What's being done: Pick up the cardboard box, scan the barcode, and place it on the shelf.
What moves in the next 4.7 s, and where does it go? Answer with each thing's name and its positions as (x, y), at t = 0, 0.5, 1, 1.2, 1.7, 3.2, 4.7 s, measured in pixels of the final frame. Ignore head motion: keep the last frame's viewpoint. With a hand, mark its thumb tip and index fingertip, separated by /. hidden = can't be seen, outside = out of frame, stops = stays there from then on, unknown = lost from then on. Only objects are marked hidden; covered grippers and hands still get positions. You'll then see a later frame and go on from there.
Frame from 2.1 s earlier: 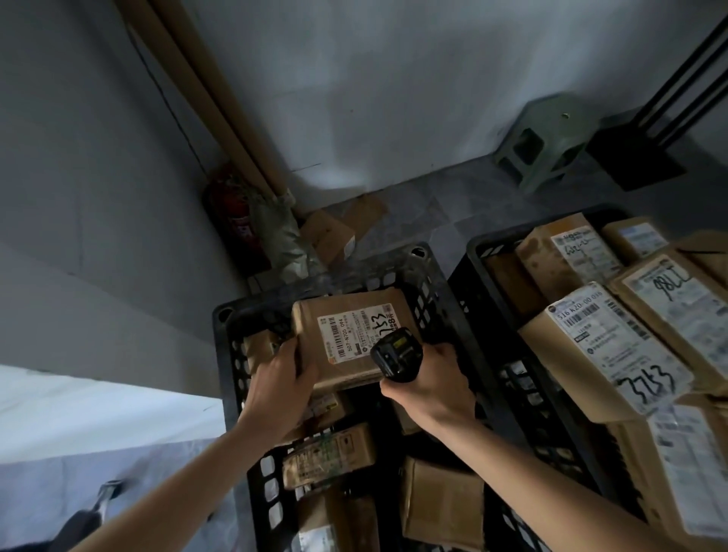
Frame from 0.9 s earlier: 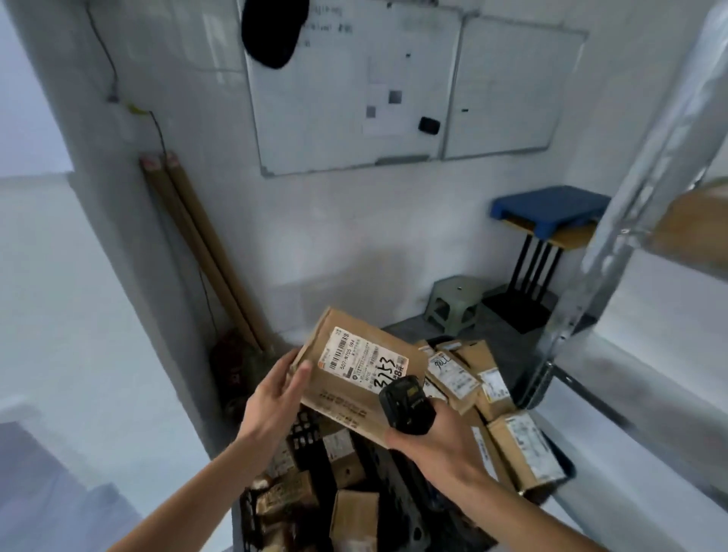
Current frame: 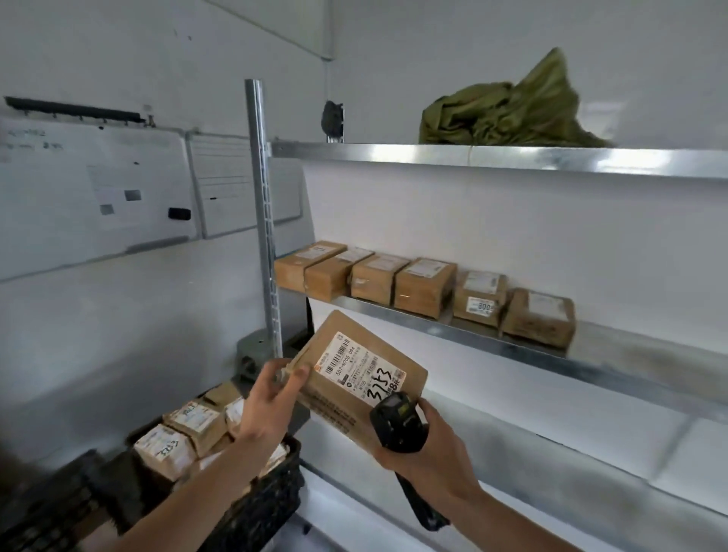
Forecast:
black handheld barcode scanner: (403, 432) (590, 439) (628, 448) (633, 448) (645, 447) outside outside
large cardboard box marked 3753: (355, 380) (485, 401) (511, 405) (516, 406) (524, 401) (625, 402) (719, 413)
left hand: (308, 366)/(303, 368) (444, 351)/(426, 362) (465, 351)/(454, 362) (471, 351)/(460, 361) (480, 350)/(467, 357) (580, 395)/(554, 356) (712, 412)/(624, 365)
right hand: (372, 458)/(395, 403) (571, 470)/(579, 423) (611, 476)/(625, 437) (619, 477)/(633, 438) (628, 473)/(644, 435) (693, 445)/(696, 417) outside

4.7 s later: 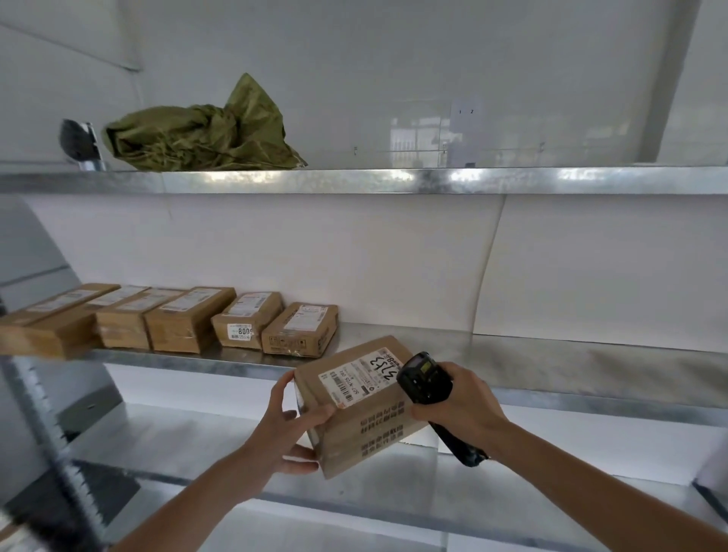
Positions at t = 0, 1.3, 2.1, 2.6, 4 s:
black handheld barcode scanner: (432, 390) (352, 383) (373, 355) (378, 334) (161, 369)
large cardboard box marked 3753: (359, 403) (300, 349) (314, 337) (324, 321) (270, 326)
left hand: (337, 408)/(304, 374) (301, 373)/(282, 356) (312, 352)/(304, 348) (324, 333)/(313, 332) (50, 392)/(39, 373)
right hand: (411, 413)/(420, 385) (322, 405)/(338, 353) (355, 372)/(365, 347) (362, 349)/(367, 330) (130, 401)/(156, 367)

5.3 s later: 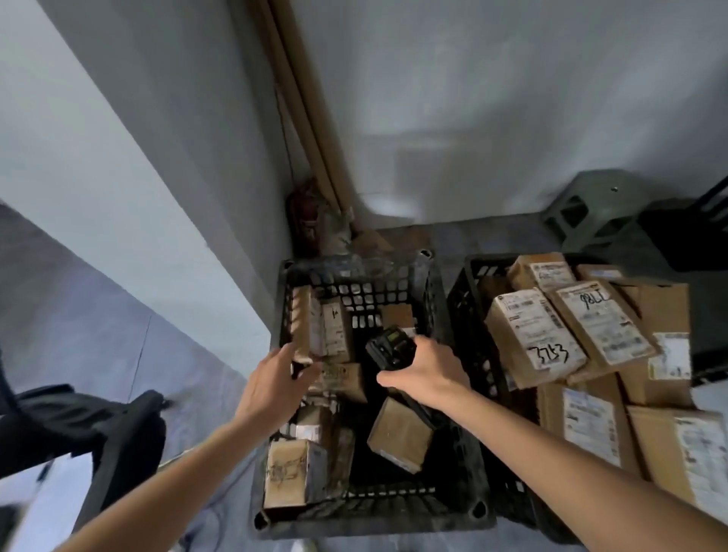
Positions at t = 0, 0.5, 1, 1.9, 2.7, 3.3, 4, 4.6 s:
black handheld barcode scanner: (397, 357) (380, 375) (375, 375) (399, 381) outside hidden hidden hidden
flat cardboard box with black lettering and green-printed tape: (338, 380) (338, 380) (339, 377) (352, 372) outside hidden hidden hidden
left hand: (320, 361)/(307, 347) (331, 376)/(317, 367) (320, 379)/(312, 365) (327, 366)/(318, 369) outside/(420, 519) unknown
right hand: (379, 376)/(409, 346) (362, 390)/(381, 375) (357, 392)/(369, 375) (372, 406)/(393, 368) outside unknown

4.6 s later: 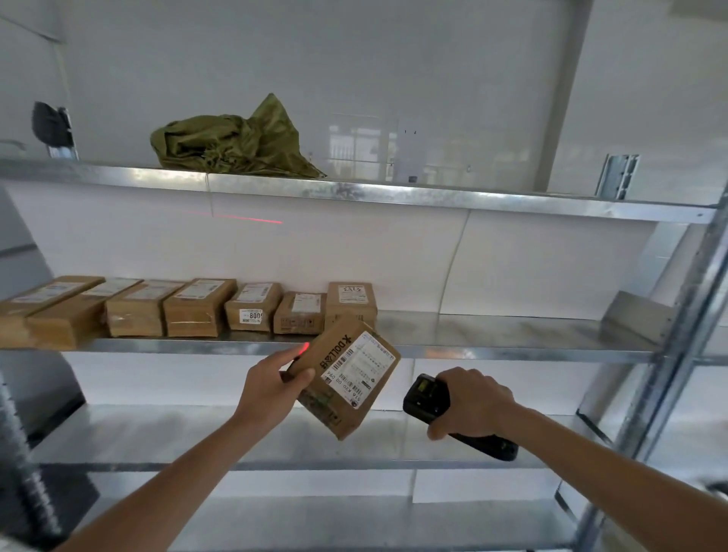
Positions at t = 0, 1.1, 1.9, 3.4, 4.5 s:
black handheld barcode scanner: (438, 406) (481, 408) (472, 386) (439, 327) (426, 325)
flat cardboard box with black lettering and green-printed tape: (346, 374) (389, 369) (440, 352) (417, 312) (424, 304)
left hand: (312, 371)/(307, 343) (353, 366)/(351, 336) (407, 353)/(403, 335) (404, 331)/(389, 318) (369, 330)/(356, 322)
right hand: (428, 433)/(438, 399) (478, 433)/(485, 397) (460, 407)/(454, 372) (435, 339)/(430, 324) (420, 343)/(412, 314)

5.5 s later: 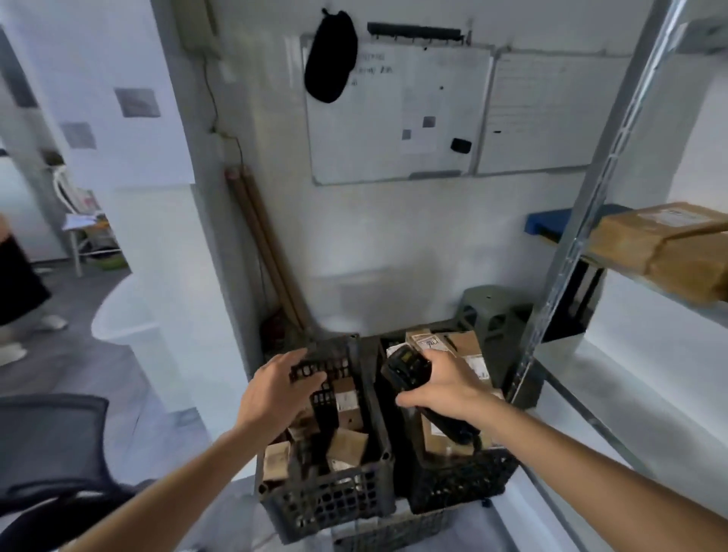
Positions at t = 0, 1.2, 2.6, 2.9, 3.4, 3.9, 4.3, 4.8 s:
black handheld barcode scanner: (414, 377) (304, 449) (323, 411) (331, 410) (336, 408) (336, 406) (336, 403) (345, 396)
small narrow cardboard box with white label: (279, 461) (279, 470) (306, 411) (313, 406) (315, 404) (314, 399) (313, 396) (322, 391)
left hand: (326, 373)/(307, 351) (269, 458)/(264, 445) (296, 397)/(293, 403) (302, 398)/(300, 393) (300, 402)/(303, 395) (297, 408)/(302, 393) (305, 405)/(301, 397) (309, 390)/(304, 383)
right hand: (390, 404)/(409, 366) (299, 465)/(298, 446) (318, 428)/(313, 400) (328, 428)/(323, 396) (333, 426)/(325, 402) (328, 421)/(324, 402) (329, 418)/(326, 394) (335, 410)/(338, 386)

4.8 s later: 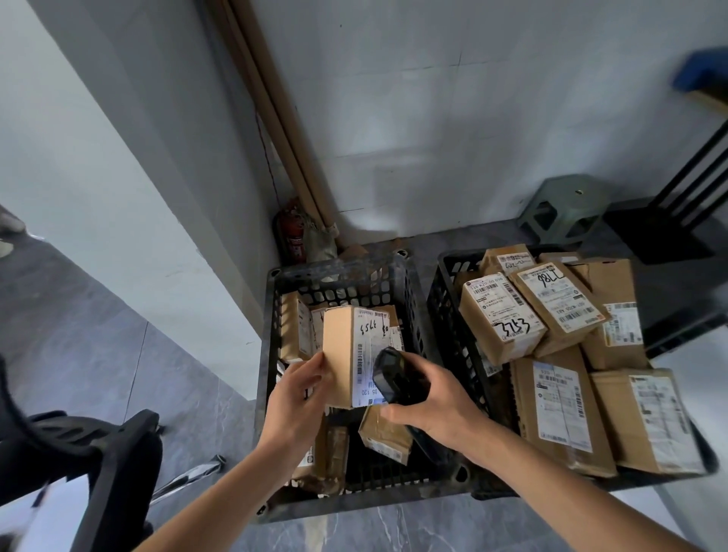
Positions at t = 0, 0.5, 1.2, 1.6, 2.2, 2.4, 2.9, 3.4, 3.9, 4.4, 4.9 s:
black handheld barcode scanner: (400, 385) (433, 387) (541, 435) outside hidden hidden hidden hidden hidden hidden hidden
small narrow cardboard box with white label: (355, 356) (390, 352) (495, 374) outside hidden hidden hidden hidden hidden hidden hidden
left hand: (332, 370)/(323, 349) (383, 371)/(355, 344) (459, 402)/(455, 364) outside unknown
right hand: (381, 414)/(385, 361) (415, 418)/(419, 358) (513, 467)/(527, 402) outside unknown

